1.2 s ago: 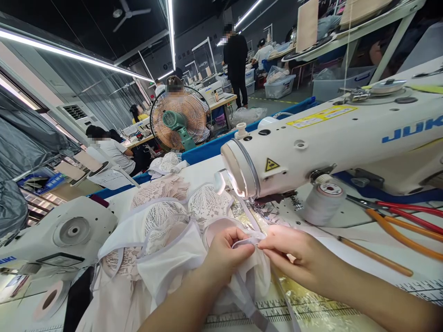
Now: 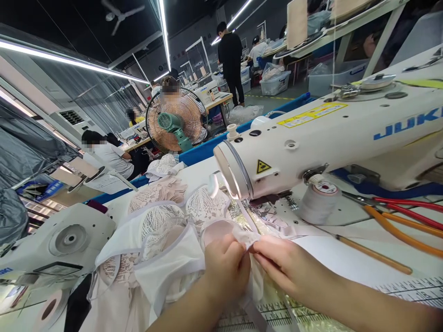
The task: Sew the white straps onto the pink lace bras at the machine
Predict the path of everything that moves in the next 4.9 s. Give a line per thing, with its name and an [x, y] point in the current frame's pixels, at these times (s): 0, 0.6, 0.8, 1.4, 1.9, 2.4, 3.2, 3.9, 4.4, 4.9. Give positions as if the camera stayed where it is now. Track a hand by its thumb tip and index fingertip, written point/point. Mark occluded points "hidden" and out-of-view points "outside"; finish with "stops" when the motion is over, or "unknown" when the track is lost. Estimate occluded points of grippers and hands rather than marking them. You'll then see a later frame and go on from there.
left hand: [241, 249]/[245, 261] [245, 255]/[250, 255] [244, 252]/[248, 257] [241, 250]/[245, 259] [240, 249]/[243, 264] [240, 249]/[242, 266] [243, 254]/[248, 250] stops

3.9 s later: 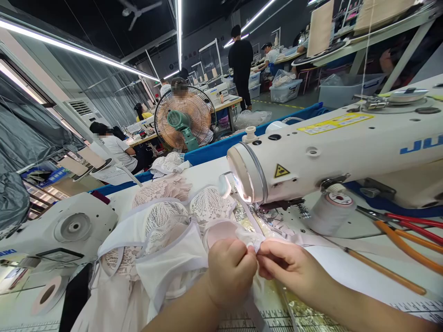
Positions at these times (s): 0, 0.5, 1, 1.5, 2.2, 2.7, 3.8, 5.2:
left hand: [251, 253]/[254, 254] [252, 252]/[254, 256] [251, 250]/[254, 255] [251, 248]/[258, 247] [246, 246]/[252, 238] [243, 245]/[250, 236] [239, 242]/[248, 235] [254, 248]/[262, 248]
right hand: [262, 257]/[268, 273] [260, 252]/[270, 272] [259, 251]/[264, 267] [261, 244]/[259, 256] [256, 243]/[254, 251] [255, 243]/[255, 253] [256, 245]/[244, 243] [258, 239]/[256, 247]

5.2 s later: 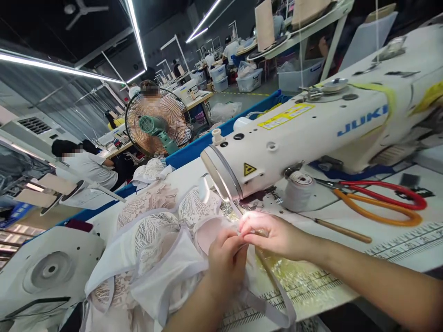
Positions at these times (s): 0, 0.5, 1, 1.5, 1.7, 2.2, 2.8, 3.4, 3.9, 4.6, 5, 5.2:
left hand: [242, 245]/[249, 243] [245, 240]/[239, 246] [243, 241]/[240, 247] [244, 243]/[240, 247] [247, 245]/[243, 248] [250, 247]/[245, 250] [252, 248]/[249, 253] [250, 239]/[250, 245] [250, 242]/[250, 246] stops
right hand: [243, 236]/[243, 243] [249, 210]/[253, 216] [251, 205]/[263, 214] [249, 228]/[248, 232] [249, 234]/[245, 241] [257, 239]/[254, 247] [258, 242]/[258, 254] [255, 236]/[256, 247] stops

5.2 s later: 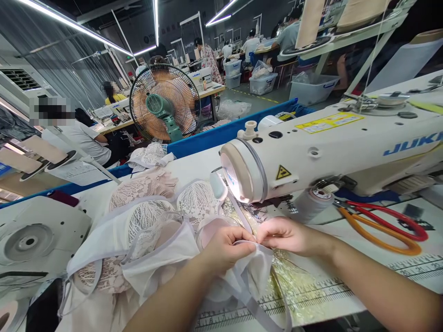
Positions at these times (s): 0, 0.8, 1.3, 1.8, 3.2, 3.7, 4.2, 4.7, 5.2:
left hand: [259, 248]/[256, 250] [259, 249]/[256, 251] [261, 249]/[257, 252] [261, 250]/[254, 248] [259, 245]/[253, 247] [254, 249]/[250, 257] [252, 252]/[255, 255] [244, 245]/[239, 261] [245, 246]/[241, 261]
right hand: [259, 242]/[260, 251] [259, 243]/[259, 252] [260, 244]/[260, 254] [258, 241]/[258, 249] [262, 240]/[258, 250] [263, 244]/[256, 233] [267, 237]/[272, 247] [266, 239]/[263, 244] [266, 242]/[257, 249]

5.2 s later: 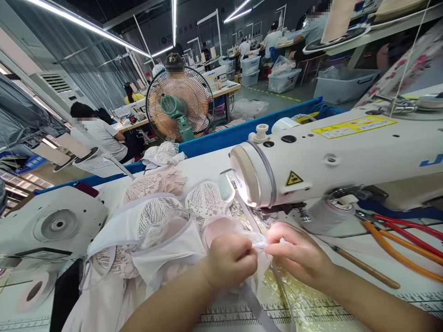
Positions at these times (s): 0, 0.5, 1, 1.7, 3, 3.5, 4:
left hand: [250, 249]/[246, 263] [251, 250]/[248, 261] [250, 246]/[247, 260] [250, 252]/[248, 261] [253, 253]/[257, 254] [257, 255]/[255, 260] [256, 255]/[262, 252]
right hand: [273, 248]/[262, 253] [273, 246]/[266, 252] [273, 250]/[263, 243] [274, 251]/[264, 255] [274, 259]/[266, 262] [275, 256]/[267, 258] [270, 242]/[268, 251]

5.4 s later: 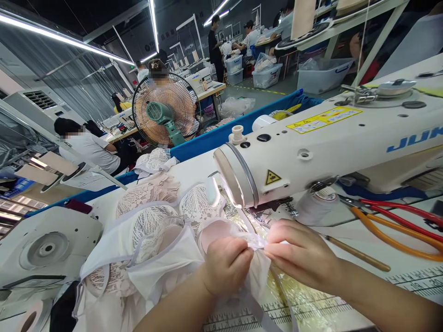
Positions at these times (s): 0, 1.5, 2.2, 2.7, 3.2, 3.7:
left hand: [249, 256]/[251, 257] [247, 251]/[244, 263] [247, 251]/[246, 266] [245, 248]/[248, 259] [242, 246]/[249, 249] [254, 243]/[243, 239]
right hand: [271, 251]/[268, 258] [266, 250]/[276, 264] [267, 246]/[277, 263] [272, 233]/[275, 246] [262, 248]/[269, 258] [259, 247]/[265, 257]

